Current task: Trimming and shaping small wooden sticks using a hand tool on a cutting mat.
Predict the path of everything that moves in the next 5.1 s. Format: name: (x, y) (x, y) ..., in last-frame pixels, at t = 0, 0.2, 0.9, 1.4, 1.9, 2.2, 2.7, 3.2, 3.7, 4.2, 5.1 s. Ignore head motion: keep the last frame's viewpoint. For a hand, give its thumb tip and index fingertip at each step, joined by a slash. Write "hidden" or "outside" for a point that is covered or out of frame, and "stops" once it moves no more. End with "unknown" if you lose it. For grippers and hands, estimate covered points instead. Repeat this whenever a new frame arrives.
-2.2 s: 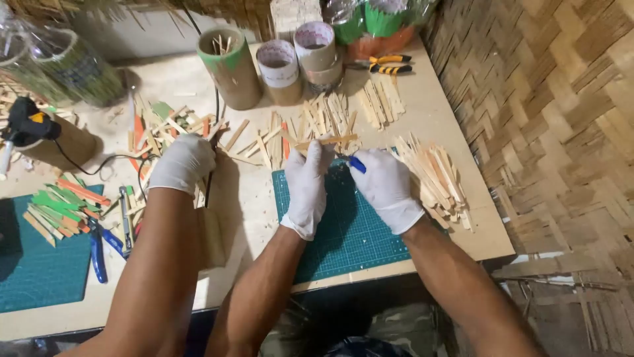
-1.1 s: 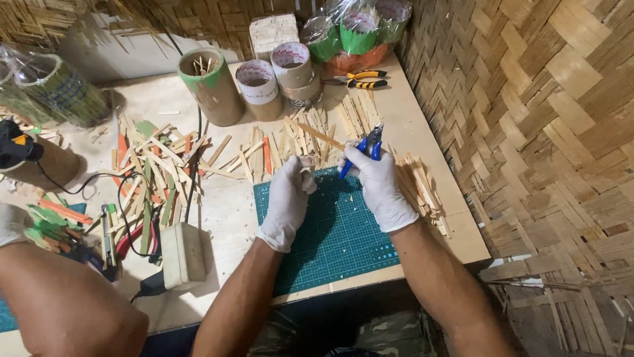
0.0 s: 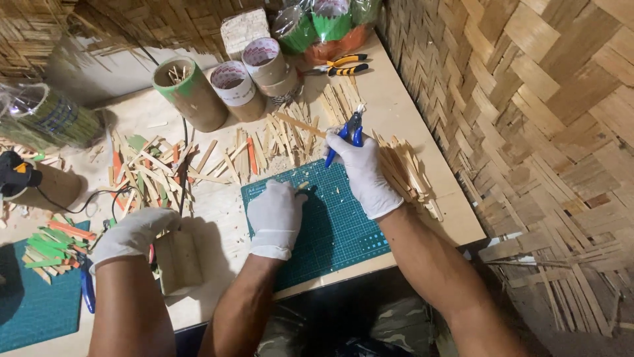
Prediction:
blue-handled cutters: (350, 132) (349, 130) (332, 147) (316, 156) (318, 163) (329, 147) (314, 159) (315, 164) (304, 172) (328, 175) (340, 155)
long tan wooden stick: (300, 125) (299, 124) (306, 178) (311, 203) (311, 203) (311, 203) (311, 203) (311, 203) (311, 203) (311, 203) (314, 175)
short pale wooden stick: hidden hidden (264, 165) (293, 173) (308, 172) (311, 190) hidden hidden hidden hidden (236, 155)
left hand: (307, 196)/(287, 199) (297, 186)/(282, 195) (280, 162)/(283, 167) (290, 177)/(299, 180) (283, 181)/(303, 190) (278, 202)/(306, 197) (278, 191)/(323, 156) (277, 213)/(314, 171) (280, 193)/(303, 161) (272, 164)/(253, 150) (233, 161)/(250, 152)
right hand: (324, 135)/(329, 134) (323, 134)/(328, 133) (321, 153)/(330, 166) (295, 173)/(303, 171) (307, 175)/(306, 179) (311, 154)/(314, 157) (300, 178)/(295, 175) (292, 182)/(294, 181) (287, 189)/(290, 185) (331, 172)/(330, 179) (332, 182)/(339, 172)

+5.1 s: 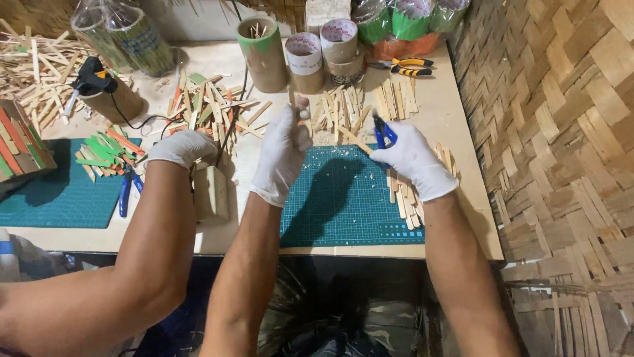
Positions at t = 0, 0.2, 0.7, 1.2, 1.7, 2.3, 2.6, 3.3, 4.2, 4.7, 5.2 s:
blue-handled cutters: (381, 132) (396, 116) (372, 111) (368, 129) (391, 115) (373, 128) (366, 133) (348, 145) (377, 121) (363, 122) (358, 190)
long tan wooden stick: (355, 140) (359, 122) (334, 102) (338, 134) (349, 146) (351, 141) (351, 139) (321, 122) hidden hidden hidden
short pale wooden stick: (291, 97) (295, 103) (322, 118) (338, 136) (347, 150) hidden hidden hidden hidden hidden hidden
left hand: (288, 101)/(304, 99) (303, 103)/(308, 104) (314, 104)/(321, 101) (334, 128)/(335, 120) (354, 137)/(362, 136) (354, 140)/(363, 133) (353, 149)/(362, 143) (326, 122)/(332, 120) (295, 109)/(299, 104) (341, 141)/(342, 134) (334, 132)/(330, 127)
right hand: (367, 156)/(376, 148) (369, 141)/(378, 122) (345, 131)/(354, 115) (356, 136)/(356, 127) (360, 126)/(370, 107) (353, 131)/(353, 112) (354, 131)/(349, 111) (331, 149)/(342, 139) (364, 127)/(372, 134) (355, 123)/(354, 116) (349, 192)/(370, 171)

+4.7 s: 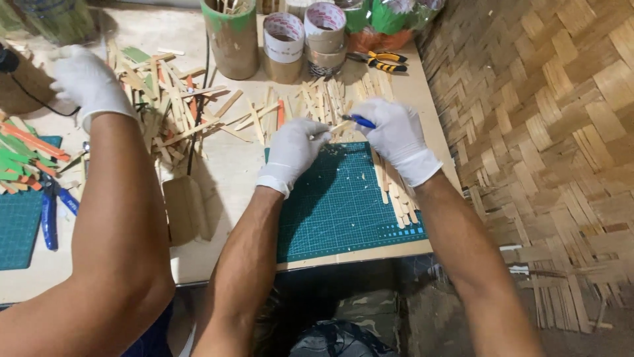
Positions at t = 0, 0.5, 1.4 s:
blue-handled cutters: (361, 121) (354, 190) (350, 196)
left hand: (329, 138)/(330, 131) (322, 128)/(315, 122) (335, 96)/(323, 97)
right hand: (351, 121)/(351, 114) (346, 193)/(364, 171) (340, 196)/(355, 172)

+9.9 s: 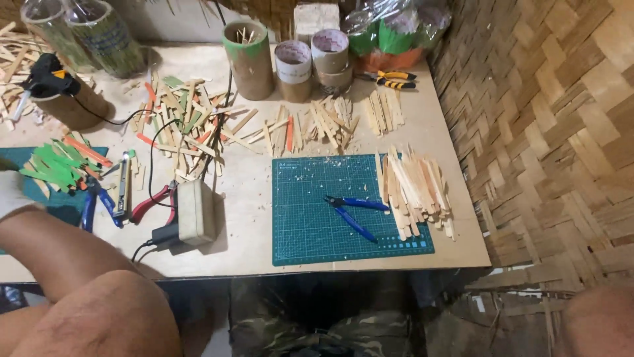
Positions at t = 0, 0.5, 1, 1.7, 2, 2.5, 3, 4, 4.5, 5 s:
light brown wooden stick: hidden hidden hidden hidden (408, 210) (423, 223) hidden hidden hidden hidden
long pale wooden stick: hidden hidden hidden hidden hidden hidden hidden hidden (414, 198) (403, 186)

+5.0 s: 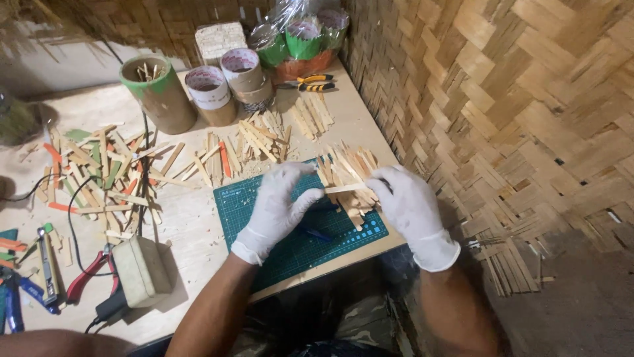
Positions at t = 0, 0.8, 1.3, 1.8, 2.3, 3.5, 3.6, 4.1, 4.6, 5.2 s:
blue-handled cutters: (315, 228) (290, 216) (324, 178) (290, 124) (281, 144) (311, 129) (314, 128) (309, 129) (308, 126) (320, 121)
long pale wooden stick: (345, 188) (251, 162) (255, 166) (273, 158) (276, 152) (292, 142) (295, 140) (297, 138) (300, 137) (307, 133)
short pale wooden stick: hidden hidden hidden hidden hidden hidden hidden (172, 139) (178, 152) hidden
left hand: (324, 197)/(317, 164) (247, 153)/(248, 140) (254, 154)/(258, 152) (277, 165)/(278, 161) (277, 163)/(276, 161) (196, 164)/(191, 169) (194, 165)/(191, 167) (179, 155)/(171, 148) (194, 168)/(192, 166) (209, 160)/(203, 164)
right hand: (367, 181)/(369, 183) (308, 239)/(305, 199) (361, 179)/(325, 168) (336, 115)/(309, 117) (269, 152)/(279, 152) (302, 129)/(307, 133) (305, 129)/(310, 132) (307, 129)/(313, 130) (306, 127)/(312, 127) (312, 123)/(318, 124)

